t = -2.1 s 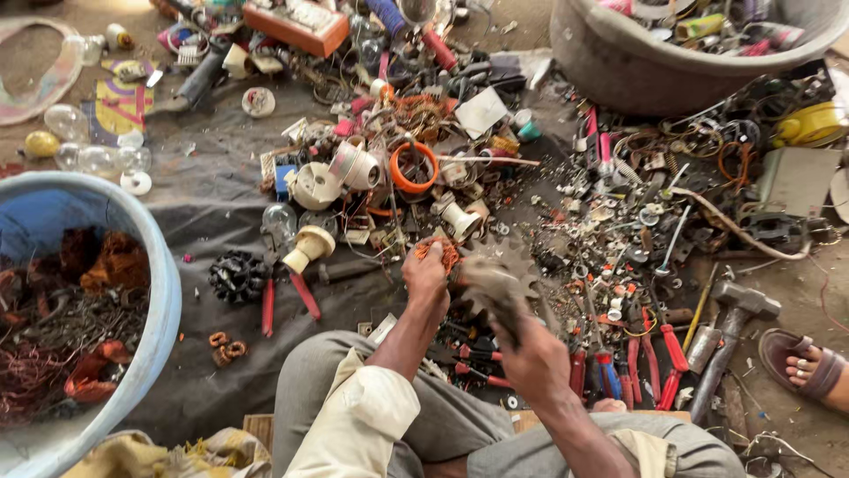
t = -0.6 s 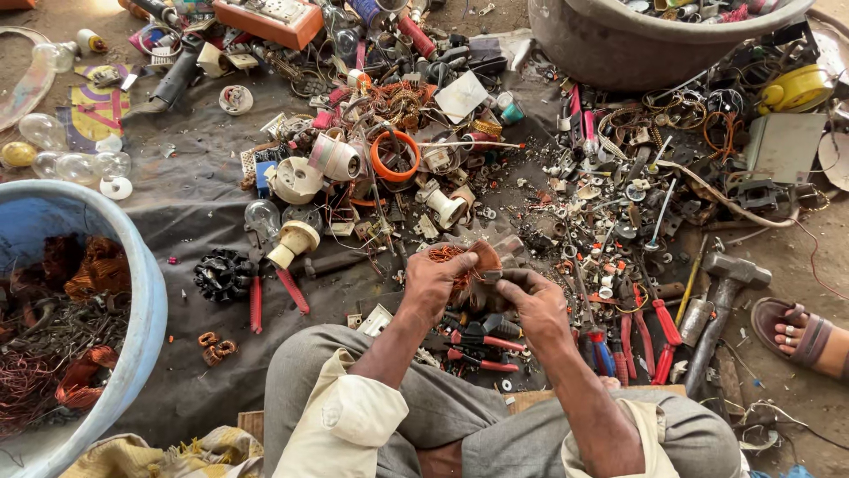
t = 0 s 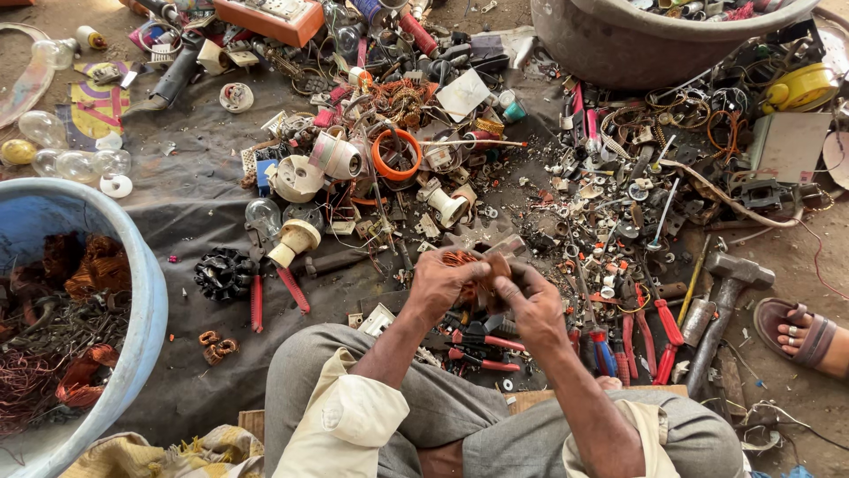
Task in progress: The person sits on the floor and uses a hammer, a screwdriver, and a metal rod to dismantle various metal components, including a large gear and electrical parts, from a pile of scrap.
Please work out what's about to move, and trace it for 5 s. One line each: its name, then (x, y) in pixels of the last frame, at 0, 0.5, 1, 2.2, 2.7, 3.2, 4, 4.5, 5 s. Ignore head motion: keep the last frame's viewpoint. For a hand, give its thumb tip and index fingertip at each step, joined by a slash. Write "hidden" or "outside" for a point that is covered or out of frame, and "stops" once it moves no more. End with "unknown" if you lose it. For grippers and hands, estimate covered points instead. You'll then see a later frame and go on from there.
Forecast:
copper wire coil bundle: (467, 272) (474, 289) (469, 274) (481, 287) (468, 302) (470, 302) (473, 293) stops
left hand: (483, 267)/(480, 258) (472, 253)/(477, 260) (492, 264)/(479, 262) (484, 262)/(483, 259) (470, 266)/(471, 269) (479, 260)/(480, 265) (468, 254)/(471, 255) (481, 266)/(483, 259) (482, 263)/(482, 257)
right hand: (500, 284)/(495, 270) (498, 286)/(496, 277) (496, 290)/(499, 281) (508, 287)/(501, 284) (516, 294)/(509, 290) (492, 291)/(490, 287) stops

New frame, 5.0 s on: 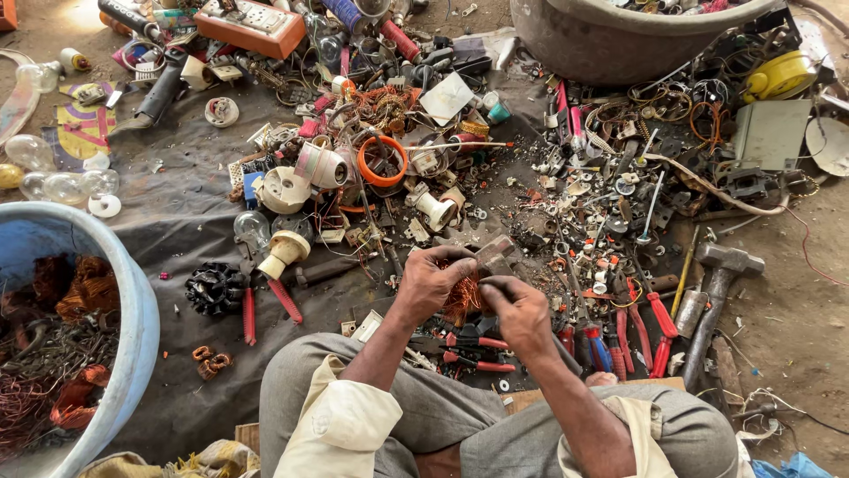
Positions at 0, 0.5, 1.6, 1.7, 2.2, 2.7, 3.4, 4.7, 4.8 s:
copper wire coil bundle: (460, 295) (458, 282) (465, 298) (465, 298) (474, 301) (479, 304) (463, 299) (516, 296) (518, 292)
left hand: (472, 263)/(473, 256) (441, 246)/(450, 237) (472, 263)/(478, 270) (471, 261)/(479, 269) (471, 265)/(476, 266) (473, 267)/(474, 265) (461, 257)/(467, 264) (536, 326)/(511, 261) (520, 308)/(505, 257)
right hand: (488, 290)/(483, 283) (482, 293)/(480, 274) (488, 289)/(491, 263) (484, 290)/(485, 275) (495, 284)/(488, 281) (498, 280)/(491, 279) (474, 293)/(460, 297) (533, 271)/(509, 271) (531, 267)/(511, 265)

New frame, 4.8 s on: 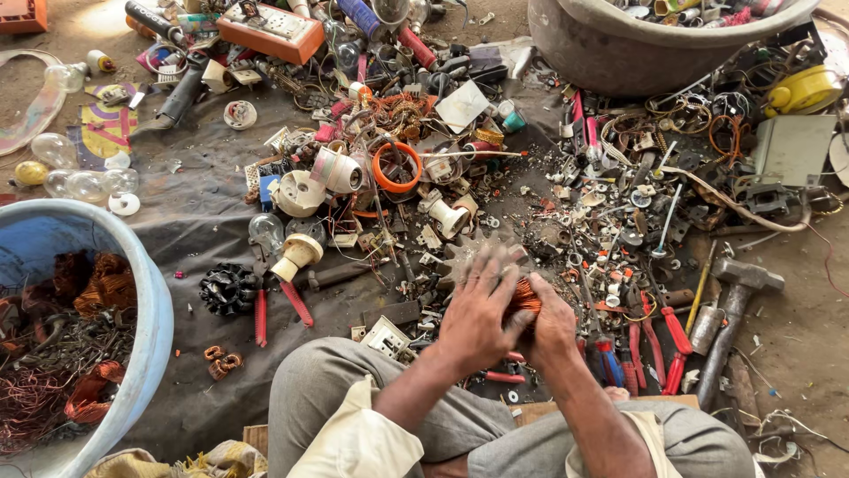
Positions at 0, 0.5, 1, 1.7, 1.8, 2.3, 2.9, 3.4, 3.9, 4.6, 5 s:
white plastic socket plate: hidden hidden hidden hidden hidden (450, 160) (481, 194) (495, 244) (478, 262) (404, 298) hidden
small round metal ring: hidden hidden hidden hidden hidden hidden (485, 202) (495, 261) (510, 302) hidden hidden
left hand: (528, 314)/(513, 263) (507, 307)/(516, 278) (494, 279)/(500, 271) (393, 203)/(391, 197) (395, 200)/(394, 193) (397, 196)/(395, 192) (422, 207)/(421, 205) (482, 265)/(477, 244) (460, 257)/(469, 266) (377, 273)/(377, 279) (318, 260)/(311, 259)
right hand: (539, 272)/(519, 270) (543, 276)/(518, 274) (533, 285)/(523, 304) (593, 116)/(592, 118) (510, 188)/(507, 195) (477, 169)/(474, 173) (510, 189)/(518, 201) (512, 261)/(525, 256) (528, 301)/(533, 296) (537, 287)/(540, 274) (628, 343)/(698, 265)

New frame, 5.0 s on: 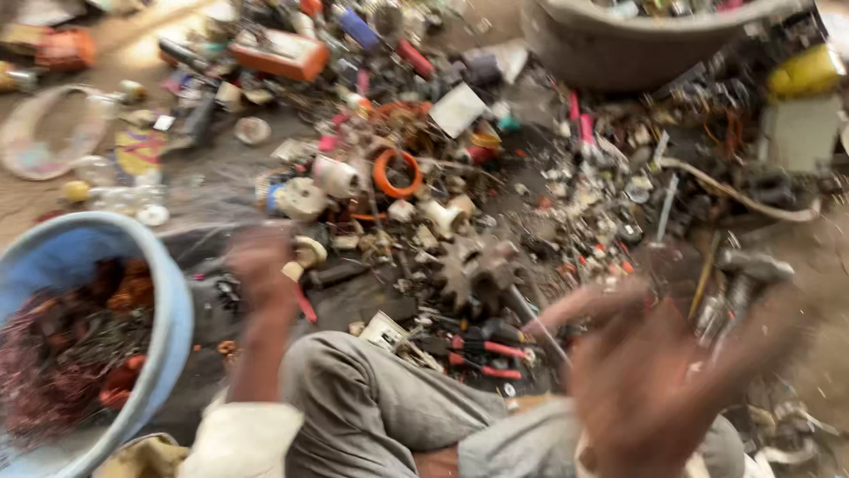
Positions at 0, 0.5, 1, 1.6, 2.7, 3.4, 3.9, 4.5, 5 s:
small steel hammer: (505, 275) (505, 275) (505, 275) (505, 275) (503, 275) (517, 242) (497, 253) (527, 246) (490, 278)
thin brass strip piece: hidden hidden (458, 248) (469, 283) (442, 261) stops
left hand: (334, 264)/(329, 263) (457, 187)/(435, 192) (422, 266)/(420, 274) (441, 292)/(443, 286) (438, 276)/(429, 278) (429, 269)/(426, 277) stops
right hand: (585, 326)/(655, 254) (479, 346)/(473, 309) (482, 289)/(490, 268) (498, 294)/(498, 267) (506, 316)/(525, 310) (510, 306)/(519, 299) (497, 315)/(510, 294) (515, 304)/(522, 296) (493, 324)/(502, 316)

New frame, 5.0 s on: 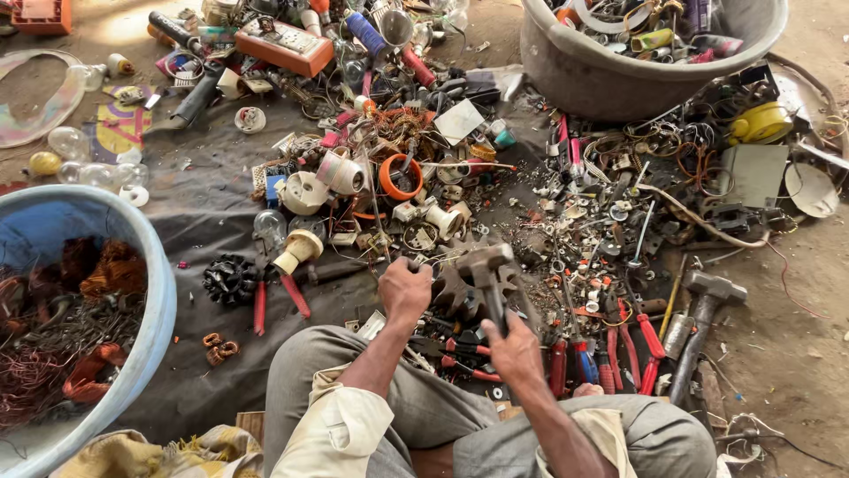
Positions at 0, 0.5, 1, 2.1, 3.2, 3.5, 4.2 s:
small steel hammer: (487, 276) (493, 274) (497, 281) (490, 285) (500, 270) (518, 288) (526, 282)
thin brass strip piece: (440, 260) (444, 257) (468, 255) (429, 261) (426, 246) (447, 255) (479, 294)
left hand: (424, 268)/(420, 273) (419, 267)/(417, 271) (440, 272)/(445, 267) (417, 260)/(416, 241) (423, 252)/(425, 246) (428, 250)/(431, 234) (479, 303)/(489, 276)
right hand: (487, 321)/(494, 313) (489, 316)/(489, 326) (502, 297)/(517, 278) (487, 326)/(507, 319) (489, 315)/(491, 311) (494, 318)/(499, 326) (517, 290)/(517, 287)

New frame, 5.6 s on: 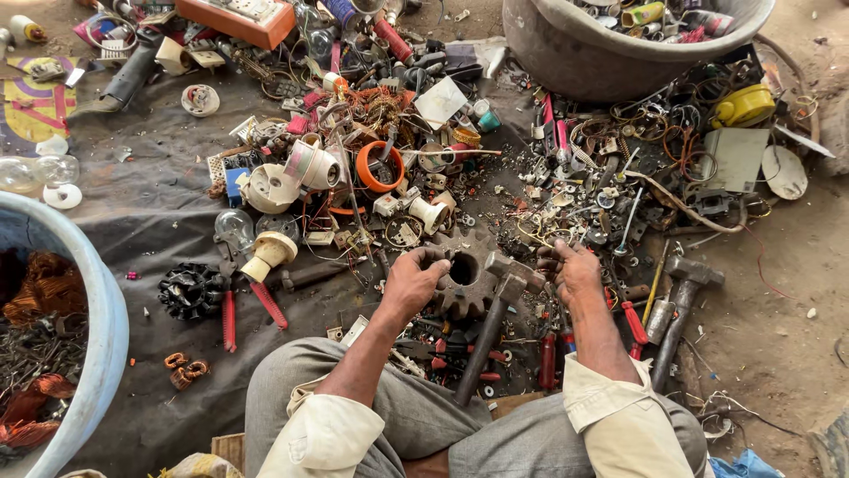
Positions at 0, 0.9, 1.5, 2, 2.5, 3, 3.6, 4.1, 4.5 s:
thin brass strip piece: hidden hidden hidden (503, 246) (476, 317) (446, 293) (432, 281) (424, 274) (423, 257)
left hand: (446, 264)/(445, 260) (447, 263)/(444, 262) (447, 263)/(443, 261) (457, 256)/(463, 258) (465, 309)/(467, 310) (392, 264)/(418, 286) (419, 293)/(426, 302) (419, 290)/(419, 299) (414, 283)/(407, 290)
right hand: (561, 241)/(552, 242) (550, 244)/(542, 241) (552, 242)/(544, 239) (535, 285)/(524, 279) (485, 355)/(485, 362) (523, 317)/(528, 349) (474, 325)/(474, 317) (483, 323)/(480, 318) (489, 323)/(487, 316)

